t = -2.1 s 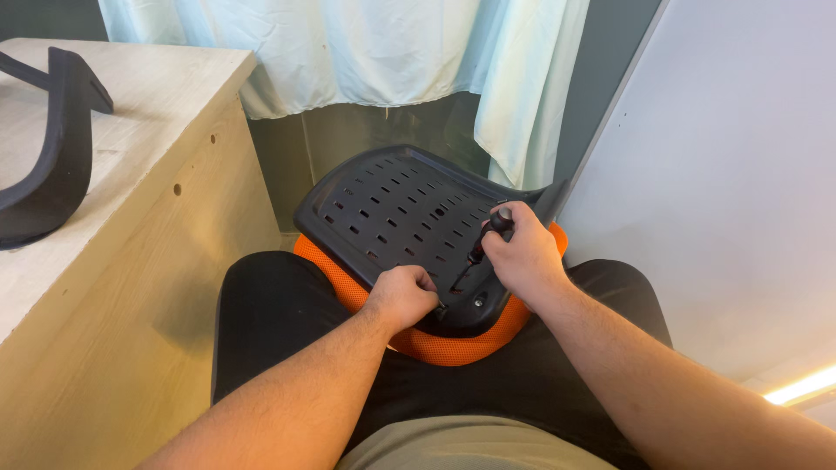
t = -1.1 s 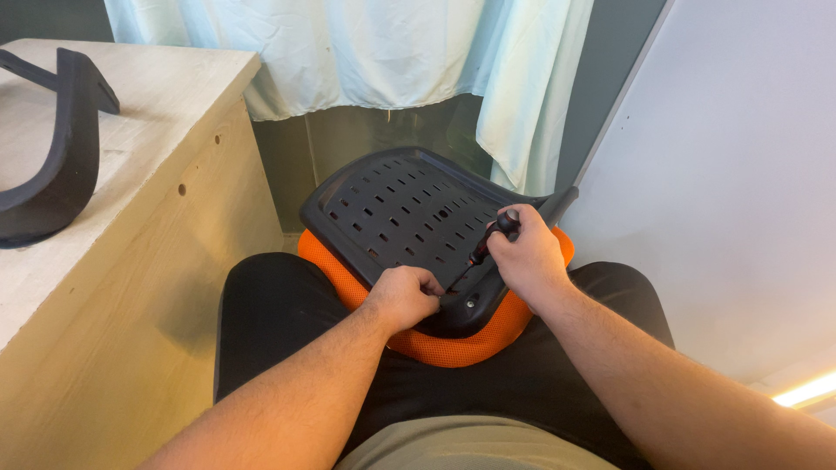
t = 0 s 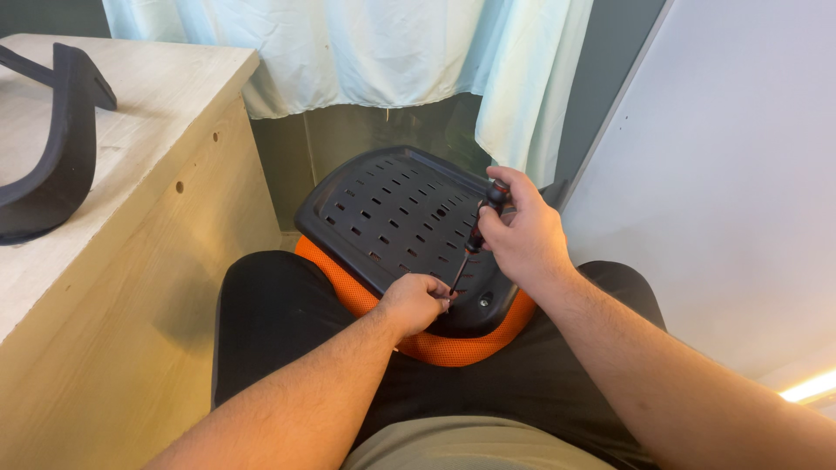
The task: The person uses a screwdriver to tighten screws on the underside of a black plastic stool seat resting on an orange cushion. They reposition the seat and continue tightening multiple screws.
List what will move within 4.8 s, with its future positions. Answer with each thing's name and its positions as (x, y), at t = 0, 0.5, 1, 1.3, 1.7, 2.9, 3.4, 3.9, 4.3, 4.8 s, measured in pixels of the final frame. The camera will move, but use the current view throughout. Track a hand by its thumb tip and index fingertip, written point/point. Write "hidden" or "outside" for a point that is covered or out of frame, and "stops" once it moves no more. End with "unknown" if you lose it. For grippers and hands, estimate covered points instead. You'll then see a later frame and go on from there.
red and black screwdriver: (477, 235) (471, 236) (469, 241) (466, 239) (469, 236) (460, 242) (446, 243) (449, 244) stops
small metal screw: (451, 295) (445, 298) (446, 304) (447, 301) (448, 298) hidden (442, 301) (444, 306) (446, 311) (448, 317)
left hand: (449, 304)/(451, 298) (447, 307)/(448, 302) (446, 309)/(446, 302) (448, 309)/(441, 301) (447, 305)/(446, 299) (447, 309)/(440, 303) (446, 310)/(445, 298) (446, 311)/(436, 305) (455, 315)/(453, 306) (464, 255)/(453, 239)
right hand: (484, 209)/(491, 173) (476, 210)/(482, 173) (471, 219)/(475, 183) (468, 218)/(471, 180) (472, 212)/(477, 175) (456, 223)/(461, 181) (449, 222)/(447, 182) (445, 218)/(438, 188) (450, 206)/(437, 181) (460, 199)/(447, 180)

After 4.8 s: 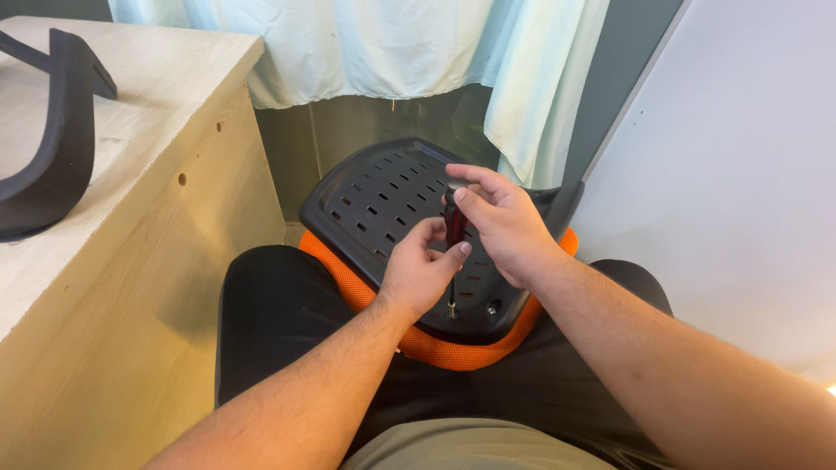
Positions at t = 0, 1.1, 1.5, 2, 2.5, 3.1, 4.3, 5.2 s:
left hand: (465, 249)/(454, 232) (464, 239)/(465, 237) (458, 235)/(473, 237) (457, 240)/(467, 238) (458, 242)/(464, 240) stops
right hand: (461, 192)/(448, 172) (477, 185)/(466, 190) (478, 188)/(456, 191) (482, 187)/(461, 183) (474, 185)/(462, 189) (486, 188)/(461, 189) (477, 193)/(466, 194) (473, 197)/(465, 189)

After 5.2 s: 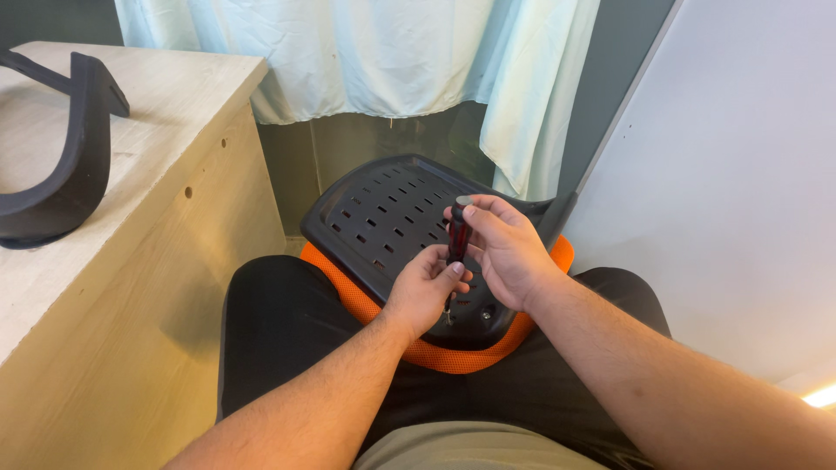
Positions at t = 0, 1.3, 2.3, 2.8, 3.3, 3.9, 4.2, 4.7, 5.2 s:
left hand: (460, 263)/(462, 255) (464, 269)/(462, 260) (459, 269)/(467, 263) (446, 318)/(443, 316) (450, 321)/(437, 314) (448, 316)/(449, 314) (448, 317)/(448, 315) (451, 319)/(439, 315) (449, 319)/(448, 313)
right hand: (471, 208)/(463, 201) (472, 204)/(463, 206) (474, 212)/(476, 195) (459, 229)/(454, 200) (459, 224)/(442, 188) (448, 235)/(438, 207) (451, 237)/(444, 211) (454, 229)/(434, 190) (448, 239)/(438, 207)

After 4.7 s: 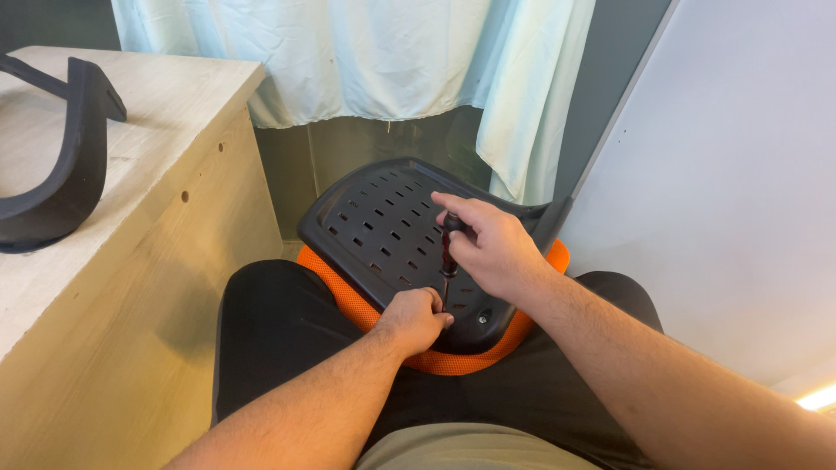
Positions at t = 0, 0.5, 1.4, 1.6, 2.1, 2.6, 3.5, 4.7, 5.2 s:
right hand: (452, 233)/(432, 193) (446, 242)/(436, 211) (448, 231)/(441, 204) (460, 217)/(440, 196) (460, 218)/(446, 195) (473, 217)/(447, 199) (454, 231)/(445, 207) (457, 224)/(442, 203) (454, 234)/(441, 214)

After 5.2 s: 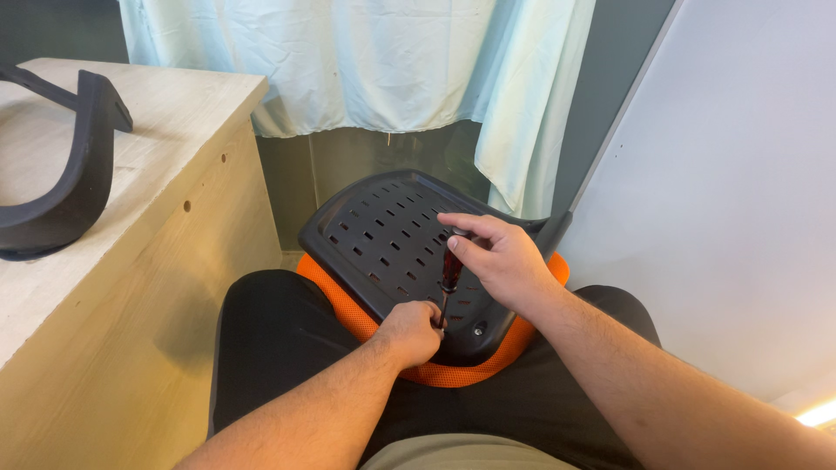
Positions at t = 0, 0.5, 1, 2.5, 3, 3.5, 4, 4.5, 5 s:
left hand: (443, 335)/(443, 330) (466, 282)/(458, 273) (462, 274)/(461, 262) (461, 275)/(459, 269) (457, 275)/(459, 267) (464, 287)/(454, 268) (461, 327)/(453, 325) (452, 304)/(445, 312) (445, 336)/(435, 331)
right hand: (456, 245)/(443, 225) (467, 228)/(447, 228) (478, 227)/(454, 232) (470, 225)/(454, 233) (469, 227)/(459, 234) (455, 235)/(459, 231) (454, 256)/(454, 246) (443, 270)/(444, 252) (452, 263)/(462, 251)

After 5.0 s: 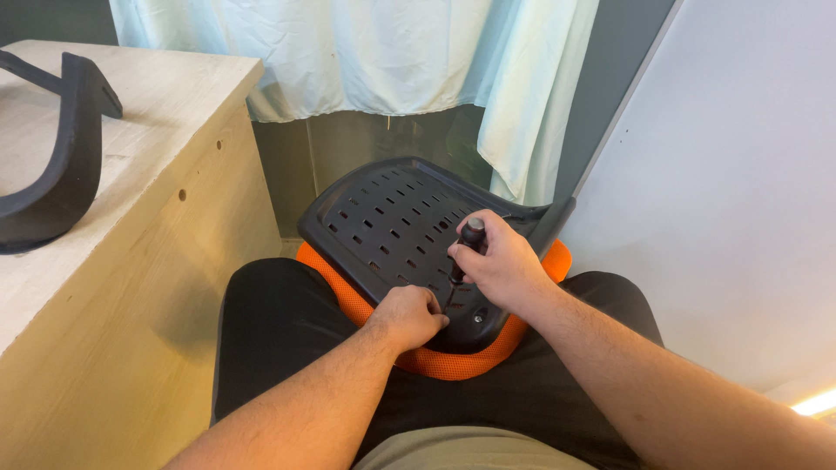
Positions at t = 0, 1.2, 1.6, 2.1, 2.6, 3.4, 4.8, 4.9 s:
right hand: (453, 250)/(462, 239) (449, 253)/(459, 230) (450, 252)/(438, 217) (457, 250)/(453, 211) (450, 241)/(440, 211) (454, 237)/(435, 194) (454, 249)/(438, 206) (452, 251)/(442, 218)

